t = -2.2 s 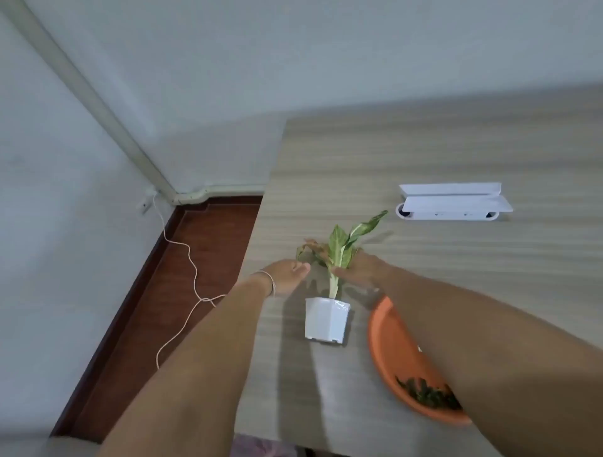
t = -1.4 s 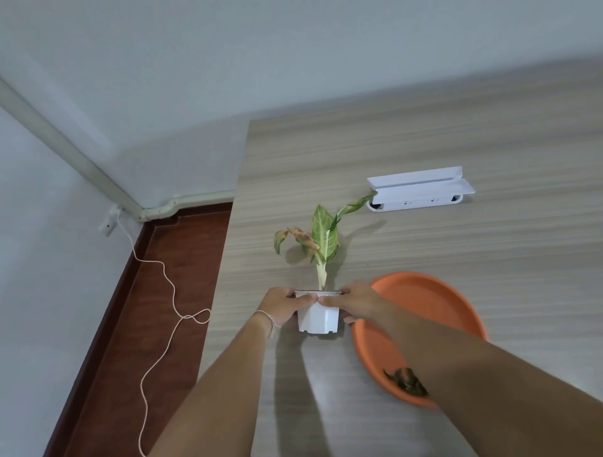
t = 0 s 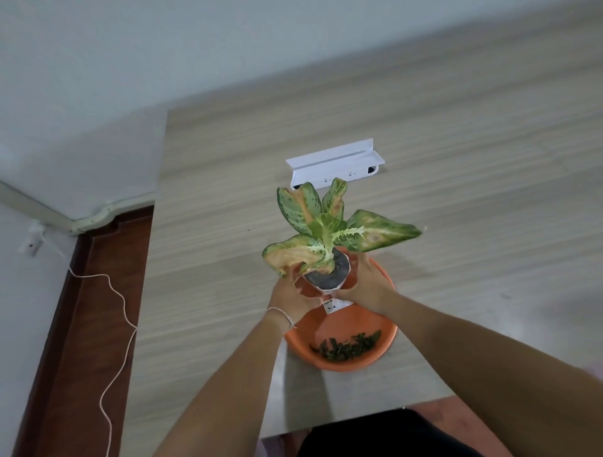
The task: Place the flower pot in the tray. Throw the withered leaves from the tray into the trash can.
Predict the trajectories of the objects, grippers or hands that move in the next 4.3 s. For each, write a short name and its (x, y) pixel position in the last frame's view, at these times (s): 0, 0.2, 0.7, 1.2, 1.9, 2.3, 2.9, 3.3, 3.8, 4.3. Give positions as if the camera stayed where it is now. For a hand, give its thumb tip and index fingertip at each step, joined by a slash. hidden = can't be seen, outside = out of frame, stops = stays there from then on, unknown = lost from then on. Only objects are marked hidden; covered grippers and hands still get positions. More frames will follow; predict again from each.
bunch of withered leaves: (356, 346) (356, 346) (329, 345) (333, 321) (260, 335) (187, 435) outside outside outside hidden
bunch of withered leaves: (327, 351) (327, 351) (323, 345) (312, 333) (228, 362) outside outside outside outside hidden
left hand: (319, 301)/(307, 268) (321, 344)/(311, 312) (322, 345)/(325, 338) (316, 333)/(321, 331) (204, 412)/(202, 409) outside outside outside outside (324, 340)/(325, 326)
right hand: (329, 294)/(348, 257) (342, 327)/(348, 308) (334, 343)/(334, 344) (343, 319)/(338, 320) (232, 373)/(228, 370) outside outside outside (176, 427)/(174, 426) (337, 333)/(343, 320)

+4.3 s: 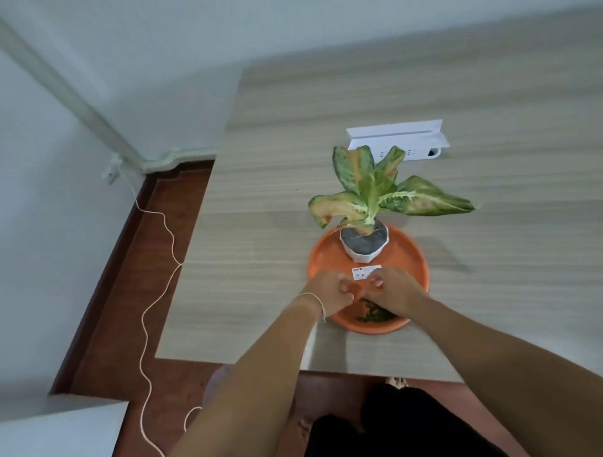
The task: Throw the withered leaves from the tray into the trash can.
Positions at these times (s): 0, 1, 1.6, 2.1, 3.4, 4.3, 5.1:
bunch of withered leaves: (376, 312) (374, 297) (352, 283) (217, 335) (183, 431) hidden hidden
bunch of withered leaves: hidden (363, 302) (319, 296) (191, 364) hidden hidden hidden
bunch of withered leaves: hidden hidden hidden hidden (382, 306) (382, 306) (370, 307)
left hand: (348, 296)/(351, 285) (360, 304)/(362, 303) (323, 300)/(322, 297) (197, 369)/(193, 365) (145, 403)/(145, 396) (363, 311)/(352, 284) (362, 302)/(363, 308)
right hand: (361, 294)/(369, 286) (385, 300)/(378, 303) (364, 286)/(356, 286) (231, 332)/(226, 336) (219, 349)/(215, 352) (390, 311)/(389, 297) (376, 304)/(372, 305)

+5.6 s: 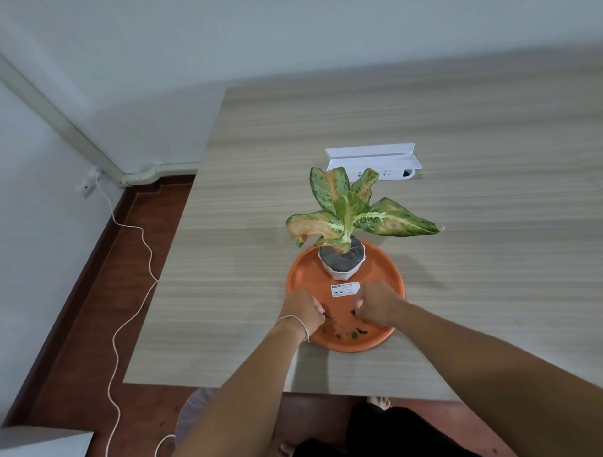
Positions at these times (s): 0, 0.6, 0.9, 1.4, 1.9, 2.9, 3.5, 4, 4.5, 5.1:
bunch of withered leaves: (355, 313) (313, 311) (206, 362) outside hidden hidden hidden hidden hidden hidden
bunch of withered leaves: (326, 316) (273, 322) (173, 389) outside hidden hidden hidden hidden hidden hidden
left hand: (321, 315)/(323, 315) (270, 329)/(271, 329) (173, 402)/(172, 400) outside (116, 421)/(119, 435) (341, 336)/(334, 321) (335, 326)/(335, 325) (246, 335)/(248, 332) (102, 450)/(102, 444) (102, 443)/(105, 438)
right hand: (363, 313)/(363, 316) (318, 313)/(316, 313) (215, 356)/(211, 363) (132, 437)/(134, 445) (182, 398)/(180, 405) (357, 326)/(363, 317) (355, 318)/(361, 316) (296, 314)/(298, 316) (123, 420)/(124, 422) (140, 410)/(139, 419)

